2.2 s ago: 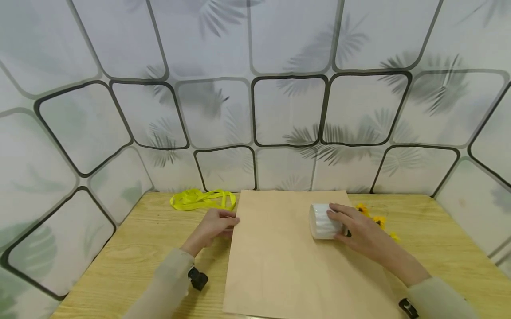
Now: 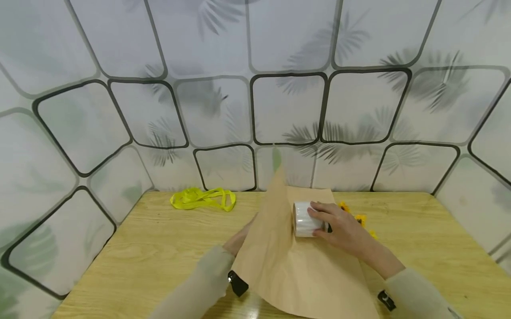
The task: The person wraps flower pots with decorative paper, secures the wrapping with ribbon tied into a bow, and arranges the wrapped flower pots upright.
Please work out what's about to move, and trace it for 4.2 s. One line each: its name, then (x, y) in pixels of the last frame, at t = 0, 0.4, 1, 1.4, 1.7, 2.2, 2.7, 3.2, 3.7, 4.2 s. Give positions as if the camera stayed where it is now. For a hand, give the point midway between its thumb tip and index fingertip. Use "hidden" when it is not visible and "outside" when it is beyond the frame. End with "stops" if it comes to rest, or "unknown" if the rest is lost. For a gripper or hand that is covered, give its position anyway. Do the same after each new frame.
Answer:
green and tan wrapping paper: hidden (301, 260) (305, 254) (306, 254) (306, 254) (309, 246) (311, 242) (329, 239) (329, 240) (326, 244)
white pot of sunflowers: (313, 220) (313, 222) (314, 223) (313, 223) (313, 222) (324, 229) (339, 231) (365, 236) hidden hidden
right hand: (311, 222) (311, 224) (311, 223) (311, 223) (310, 222) (319, 219) (327, 189) (334, 198) (341, 212) (342, 205)

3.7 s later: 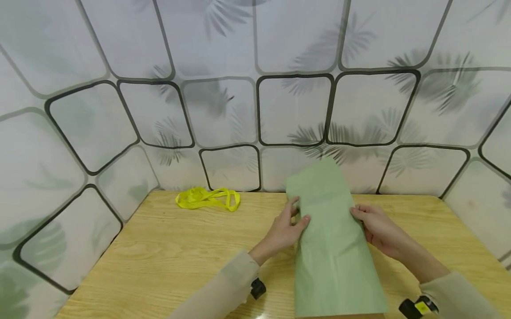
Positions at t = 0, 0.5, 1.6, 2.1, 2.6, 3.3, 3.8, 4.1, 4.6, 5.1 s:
green and tan wrapping paper: (334, 241) (331, 245) (330, 252) (333, 257) (332, 256) (318, 243) (311, 234) (310, 229) (315, 230) (305, 227)
white pot of sunflowers: hidden hidden (352, 212) (354, 210) (348, 205) (336, 197) (334, 196) (330, 193) (327, 192) (327, 190)
left hand: (305, 205) (309, 209) (309, 208) (306, 208) (304, 212) (293, 212) (267, 209) (270, 224) (272, 222) (270, 218)
right hand: (346, 213) (347, 206) (317, 222) (316, 226) (315, 227) (318, 227) (317, 224) (311, 222) (314, 226) (303, 226)

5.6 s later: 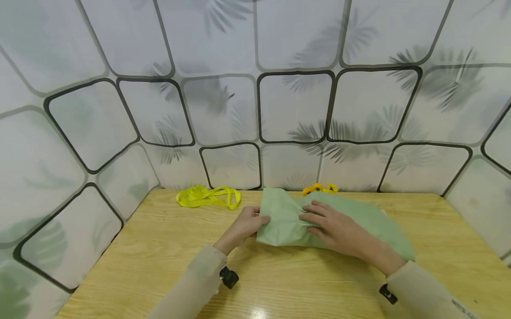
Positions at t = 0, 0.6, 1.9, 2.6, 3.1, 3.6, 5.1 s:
green and tan wrapping paper: (303, 228) (301, 227) (297, 221) (298, 216) (301, 218) (300, 222) (303, 222)
left hand: (269, 215) (267, 212) (282, 219) (289, 221) (281, 222) (273, 225) (286, 220)

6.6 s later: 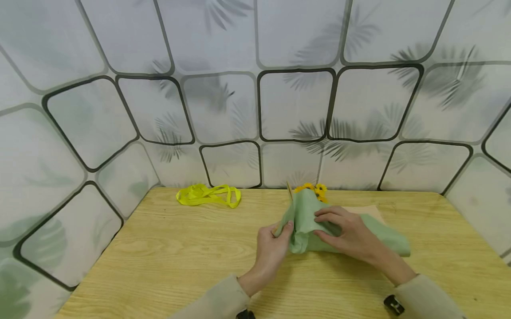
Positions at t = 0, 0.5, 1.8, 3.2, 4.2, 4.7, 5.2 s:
green and tan wrapping paper: (310, 225) (307, 230) (308, 229) (311, 226) (334, 231) (333, 229) (332, 227)
white pot of sunflowers: (314, 191) (311, 194) (299, 187) (308, 190) (304, 188) stops
left hand: (295, 223) (296, 222) (302, 230) (305, 232) (315, 232) stops
right hand: (315, 228) (307, 231) (313, 215) (312, 232) (374, 226) (370, 222) (359, 205)

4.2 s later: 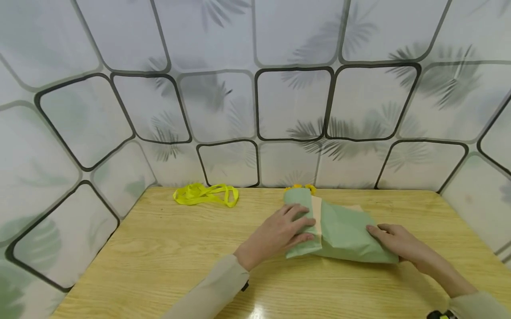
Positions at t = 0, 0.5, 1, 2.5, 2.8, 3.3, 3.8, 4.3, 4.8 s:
green and tan wrapping paper: (331, 230) (331, 228) (329, 226) (317, 224) (314, 224) (303, 221) (303, 222) stops
white pot of sunflowers: (302, 187) (300, 187) (299, 186) (299, 186) (296, 186) (290, 188) (292, 187) (304, 184) (303, 184)
left hand: (313, 231) (311, 232) (314, 234) (306, 230) (304, 229) (305, 229) (298, 204) (295, 201) (292, 203)
right hand: (371, 225) (367, 221) (357, 204) (323, 230) (324, 234) (311, 228) (309, 234) (301, 242) (307, 226)

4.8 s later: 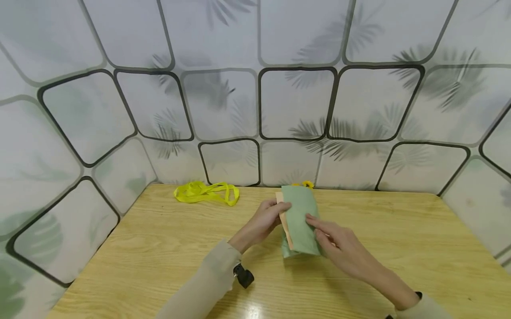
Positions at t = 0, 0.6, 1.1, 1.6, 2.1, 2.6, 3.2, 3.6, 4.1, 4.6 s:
green and tan wrapping paper: (300, 222) (300, 220) (298, 221) (299, 221) (303, 224) (303, 223) (301, 222) (300, 221) (297, 221) (297, 232)
white pot of sunflowers: (305, 184) (308, 183) (306, 183) (306, 184) (306, 185) (305, 185) (305, 184) (304, 185) (305, 185) (302, 194)
left hand: (293, 203) (294, 212) (290, 217) (291, 214) (298, 233) (298, 230) (296, 236) (294, 232) (292, 226) (291, 245)
right hand: (308, 225) (307, 230) (308, 231) (309, 232) (311, 236) (309, 238) (307, 236) (304, 236) (295, 225) (296, 244)

